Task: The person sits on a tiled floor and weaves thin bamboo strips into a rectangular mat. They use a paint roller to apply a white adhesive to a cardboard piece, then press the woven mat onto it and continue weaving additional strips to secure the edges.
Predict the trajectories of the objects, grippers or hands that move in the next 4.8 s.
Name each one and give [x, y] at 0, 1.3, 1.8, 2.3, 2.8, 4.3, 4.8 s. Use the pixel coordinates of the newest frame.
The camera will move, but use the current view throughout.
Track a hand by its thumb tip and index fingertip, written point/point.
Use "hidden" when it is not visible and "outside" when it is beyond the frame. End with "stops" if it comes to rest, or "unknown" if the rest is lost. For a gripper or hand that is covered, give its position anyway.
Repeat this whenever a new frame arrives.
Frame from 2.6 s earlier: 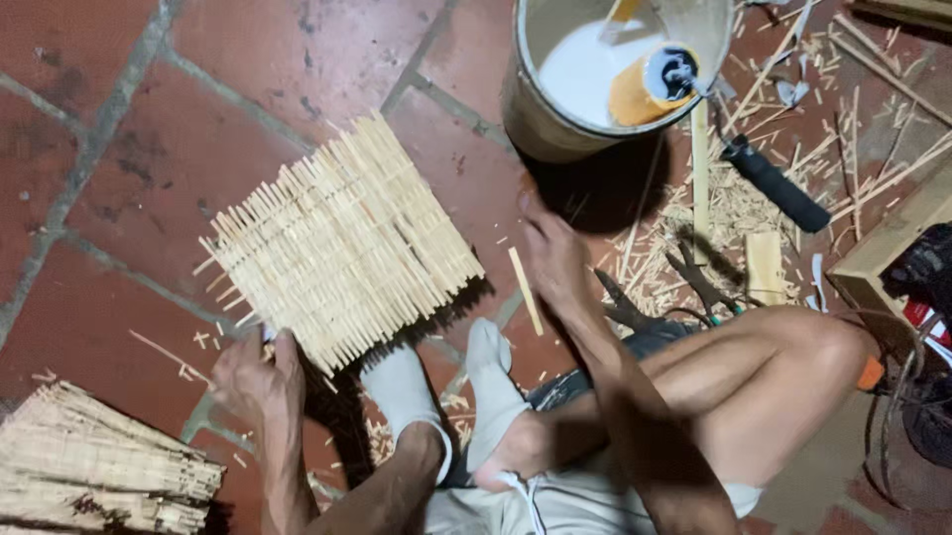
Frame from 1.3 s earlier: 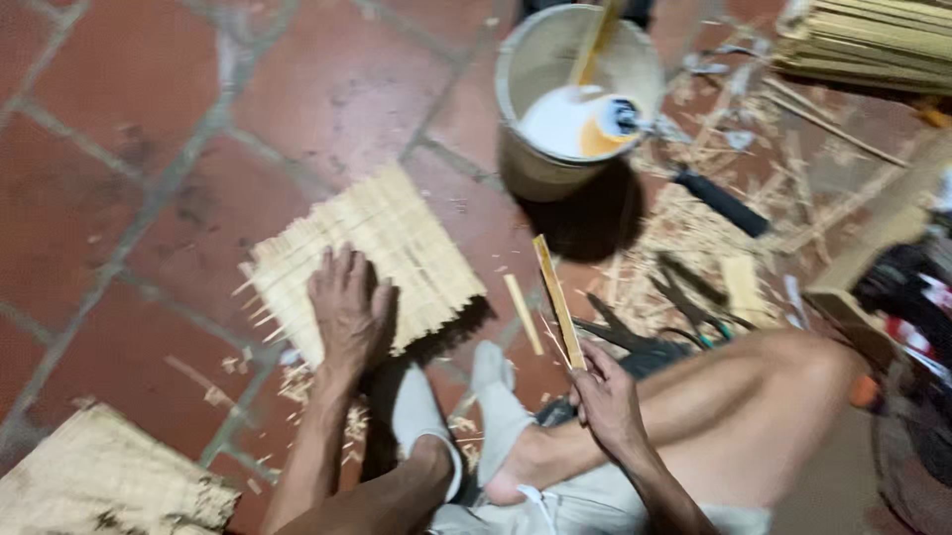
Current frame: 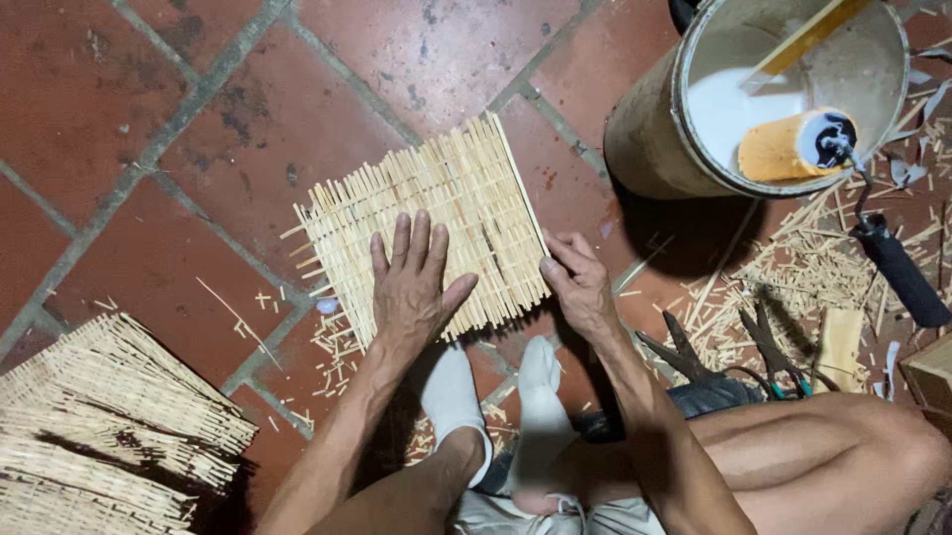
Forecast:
long yellow bamboo slat: [521, 186] [563, 191] [532, 194] [522, 192] [525, 179] hidden [542, 191]
left hand: [472, 281]/[440, 226] [509, 271]/[487, 216] [512, 273]/[488, 219] [510, 269]/[487, 217] [506, 264]/[480, 209] [471, 255]/[443, 229] [493, 280]/[469, 230]
right hand: [545, 263]/[543, 232] [573, 251]/[576, 219] [558, 260]/[556, 234] [560, 256]/[559, 243] [549, 256]/[547, 227] [463, 173]/[460, 149] [552, 258]/[566, 250]

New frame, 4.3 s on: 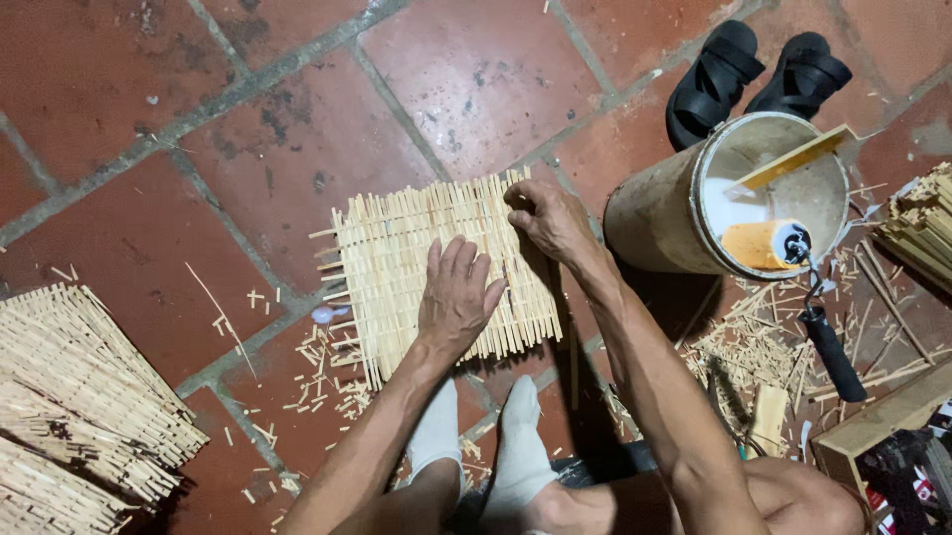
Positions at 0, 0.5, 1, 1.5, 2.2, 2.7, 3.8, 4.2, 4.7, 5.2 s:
short pale bamboo stick: [573, 369] [580, 365] [587, 361] [568, 178] [547, 169] [495, 177] [481, 183] [497, 197] [601, 373] [622, 395]
left hand: [502, 286]/[484, 259] [521, 310]/[511, 264] [526, 317]/[515, 269] [525, 310]/[521, 256] [526, 306]/[519, 254] [525, 304]/[509, 258] [521, 302]/[498, 269] [515, 294]/[494, 264] [410, 241]/[420, 222] [399, 285]/[407, 274]
right hand: [510, 216]/[511, 195] [557, 302]/[568, 297] [576, 380]/[585, 365] [557, 184]/[558, 183] [537, 175]/[537, 181] [489, 179]/[490, 181] [484, 188]/[484, 189] [495, 196]/[492, 194] [599, 363]/[591, 356] [599, 391]/[612, 399]

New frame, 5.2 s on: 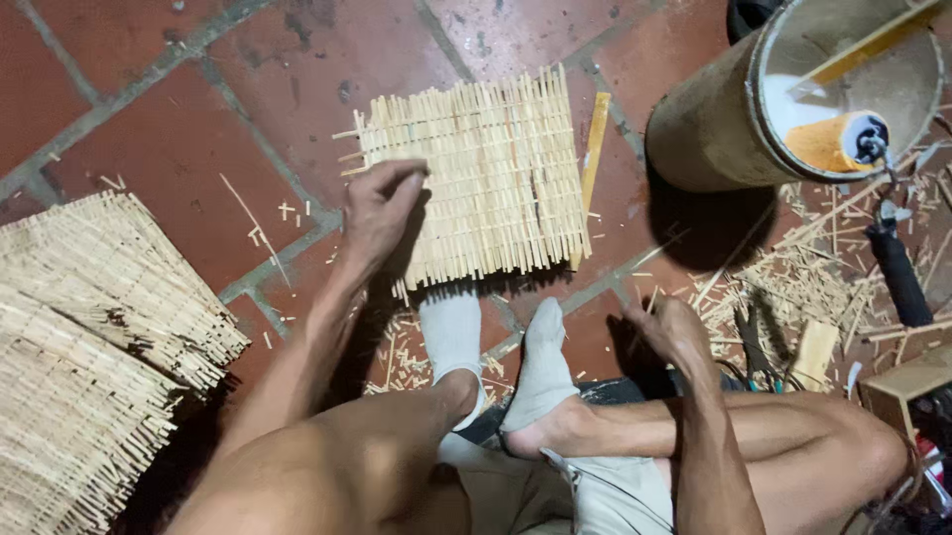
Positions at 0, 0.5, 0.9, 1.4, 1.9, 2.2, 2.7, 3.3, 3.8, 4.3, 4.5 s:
short pale bamboo stick: [652, 303] [442, 278] [431, 275] [407, 274] [468, 280] [560, 297] [571, 267] [489, 281] [580, 318] [572, 304] [572, 304]
left hand: [417, 177]/[426, 166] [454, 214]/[471, 170] [445, 211]/[465, 176] [444, 213]/[464, 174] [442, 224]/[464, 196] [471, 223]/[465, 206] [503, 225]/[517, 192] [498, 217]/[511, 193] [493, 215]/[505, 179] [490, 212]/[500, 174] [494, 210]/[503, 171]
right hand: [627, 309]/[642, 320] [465, 318]/[454, 294] [444, 319]/[433, 292] [420, 317]/[411, 292] [474, 315]/[471, 296] [551, 321]/[554, 304] [565, 297]/[568, 278] [491, 323]/[488, 303] [593, 327]/[597, 285] [588, 183]/[586, 174] [601, 261]/[610, 262]

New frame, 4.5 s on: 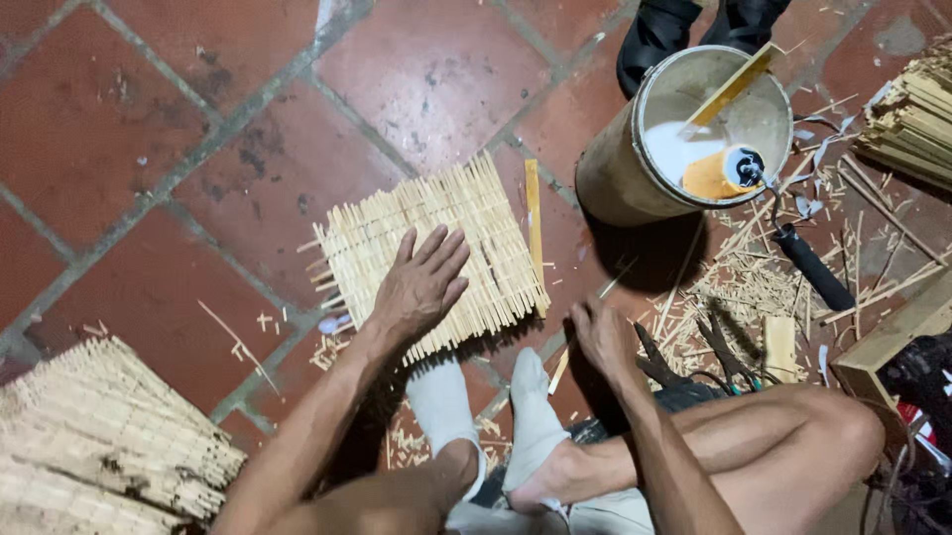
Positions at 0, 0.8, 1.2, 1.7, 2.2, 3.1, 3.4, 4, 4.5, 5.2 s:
small woven bamboo mat: [431, 259] [431, 259] [431, 259] [439, 256] [445, 249] [341, 194] [163, 155] [115, 165] [110, 163] [150, 190]
left hand: [464, 282]/[465, 245] [461, 276]/[462, 240] [359, 287]/[355, 268] [330, 363]/[379, 343] [291, 342]/[360, 332] [246, 273]/[251, 267] [102, 226]/[106, 220] [63, 238]/[65, 231] [55, 212]/[60, 206] [306, 351]/[303, 342]
right hand: [571, 304]/[580, 303] [539, 253]/[536, 244] [556, 278]/[546, 278] [571, 285]/[532, 283] [599, 241]/[534, 254] [443, 170]/[435, 155] [250, 129]/[247, 119] [192, 139]/[202, 124] [178, 129]/[164, 123] [517, 350]/[527, 341]

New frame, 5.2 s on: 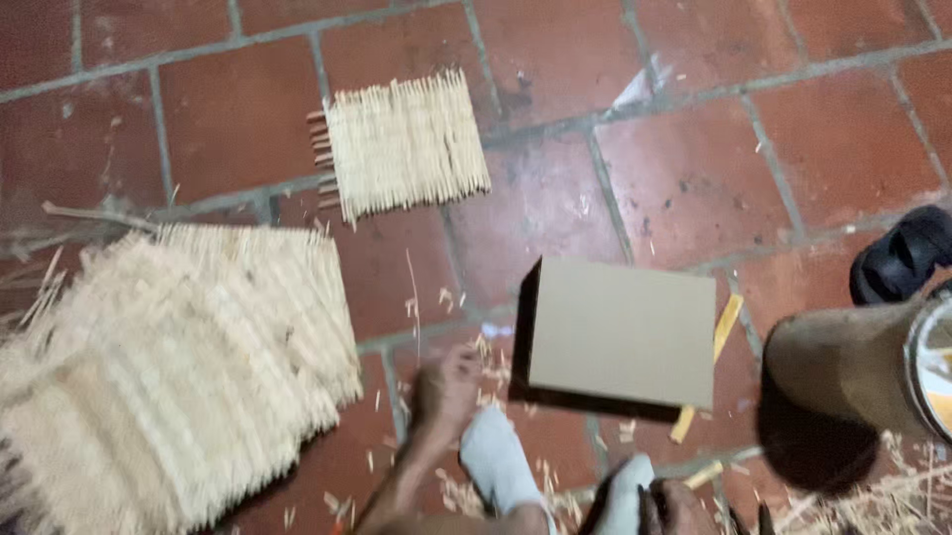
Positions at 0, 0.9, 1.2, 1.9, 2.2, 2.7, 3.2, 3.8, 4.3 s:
orange paint roller with black handle: [942, 409] [942, 409] [942, 409] [942, 409] [915, 453] [928, 392] [841, 340] [856, 333] [822, 327]
left hand: [470, 369]/[471, 358] [561, 437]/[548, 436] [564, 441]/[551, 440] [532, 494]/[522, 489] [522, 474]/[529, 470] [527, 456]/[524, 444] [534, 449]/[527, 444] [531, 457]/[531, 448] [528, 451]/[523, 444]
right hand: [639, 486]/[651, 483] [678, 502]/[675, 488] [669, 488]/[670, 483] outside outside outside outside outside outside

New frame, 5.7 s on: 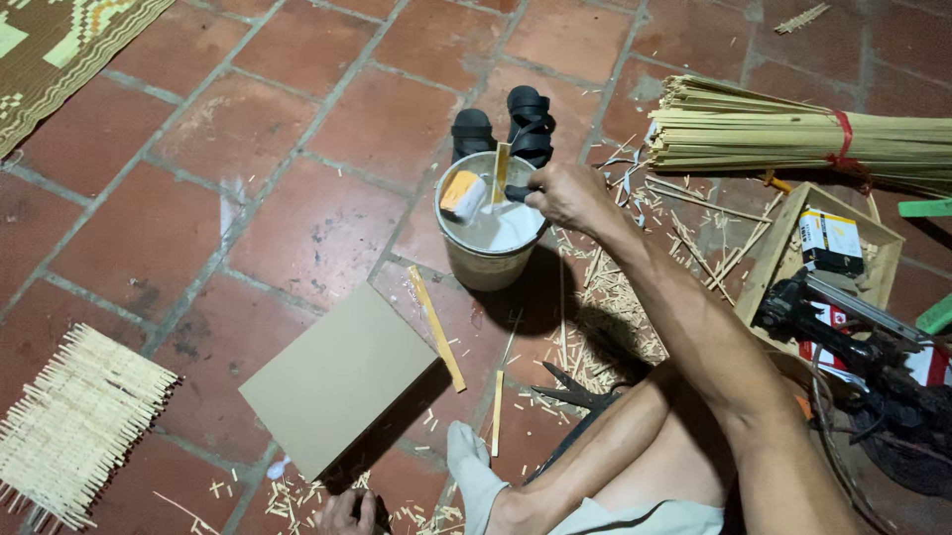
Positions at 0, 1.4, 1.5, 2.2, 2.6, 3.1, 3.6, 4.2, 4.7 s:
orange paint roller with black handle: [495, 193] [505, 191] [483, 195] [319, 345] [346, 320] [367, 283] [292, 329] [272, 316] [340, 266]
left hand: [374, 490]/[366, 486] [368, 492]/[363, 489] [353, 481]/[350, 487] [311, 446]/[294, 438] [314, 448]/[297, 441] [315, 451]/[298, 444] stops
right hand: [527, 206]/[528, 202] [561, 209]/[552, 210] [543, 214]/[537, 214] [358, 325]/[347, 310] [371, 294]/[358, 289] [387, 249]/[382, 246] [313, 295]/[306, 288] [297, 279]/[285, 271] [358, 240]/[347, 231]

